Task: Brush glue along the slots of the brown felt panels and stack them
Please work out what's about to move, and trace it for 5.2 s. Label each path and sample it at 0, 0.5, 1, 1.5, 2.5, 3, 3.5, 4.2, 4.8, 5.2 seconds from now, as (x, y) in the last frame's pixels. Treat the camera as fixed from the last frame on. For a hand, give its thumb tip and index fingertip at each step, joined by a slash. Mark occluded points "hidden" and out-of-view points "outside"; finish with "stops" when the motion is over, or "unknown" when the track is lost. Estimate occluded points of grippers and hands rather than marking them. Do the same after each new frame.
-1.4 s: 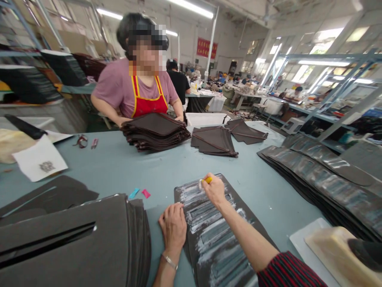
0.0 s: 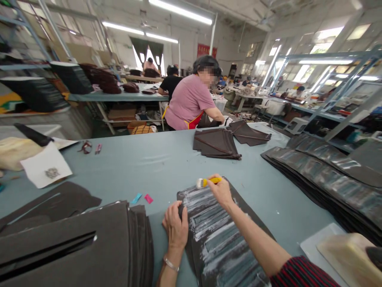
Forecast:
yellow-handled glue brush: (208, 182) (241, 176) (217, 219) (212, 214) (222, 226) (254, 205) (255, 209) (255, 256) (243, 236) (232, 263)
left hand: (183, 210)/(182, 204) (186, 211)/(185, 204) (195, 255)/(197, 245) (192, 245)/(194, 235) (192, 256)/(193, 244) (199, 263)/(201, 252) (201, 264)/(201, 253) outside (210, 284)/(210, 266) (213, 286)/(212, 268)
right hand: (209, 182)/(208, 182) (240, 177)/(239, 175) (220, 218)/(219, 217) (208, 216)/(207, 218) (225, 225)/(222, 226) (255, 205)/(253, 205) (261, 206)/(258, 206) (261, 256)/(257, 254) (249, 238)/(245, 236) (245, 255)/(240, 253)

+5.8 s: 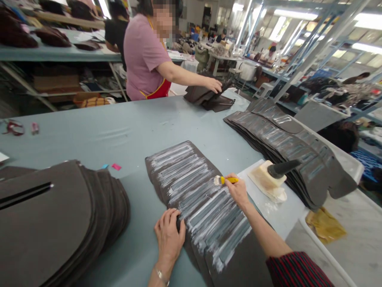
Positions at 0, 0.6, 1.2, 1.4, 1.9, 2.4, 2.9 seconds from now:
yellow-handled glue brush: (226, 180) (200, 223) (216, 224) (239, 210) (271, 222) (273, 226) (261, 218)
fanned bunch of brown felt panels: (202, 204) (202, 204) (202, 204) (202, 204) (204, 211) (213, 218) (220, 224)
left hand: (181, 222)/(181, 215) (184, 240)/(185, 232) (191, 247)/(188, 235) (193, 248)/(189, 236) (212, 275)/(203, 260) (214, 281)/(206, 268) (219, 284)/(212, 265)
right hand: (223, 183)/(222, 184) (201, 226)/(197, 226) (223, 220)/(220, 220) (239, 215)/(236, 215) (266, 231)/(258, 221) (271, 234)/(265, 221) (262, 219)/(258, 218)

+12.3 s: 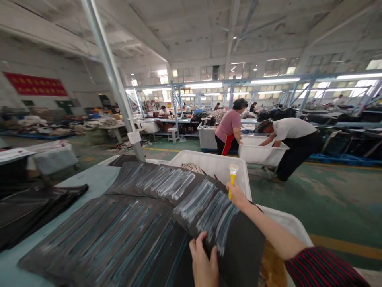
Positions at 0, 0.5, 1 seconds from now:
yellow-handled glue brush: (232, 181) (220, 173) (230, 177)
fanned bunch of brown felt panels: (215, 219) (204, 195) (201, 194)
left hand: (209, 247)/(205, 234) (211, 216)/(207, 209) (211, 214)/(207, 208)
right hand: (233, 195)/(227, 191) (221, 182)/(216, 179) (229, 186)/(225, 182)

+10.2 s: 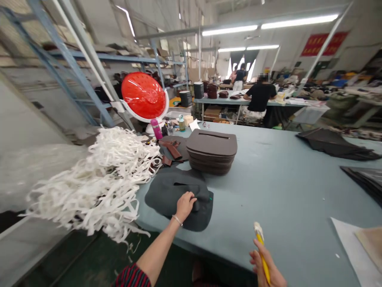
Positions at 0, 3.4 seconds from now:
yellow-handled glue brush: (261, 247) (278, 153)
small dark green felt piece: (203, 213) (261, 167)
left hand: (196, 199)/(196, 200) (232, 165)/(234, 162)
right hand: (254, 254)/(253, 242) (263, 147)/(263, 148)

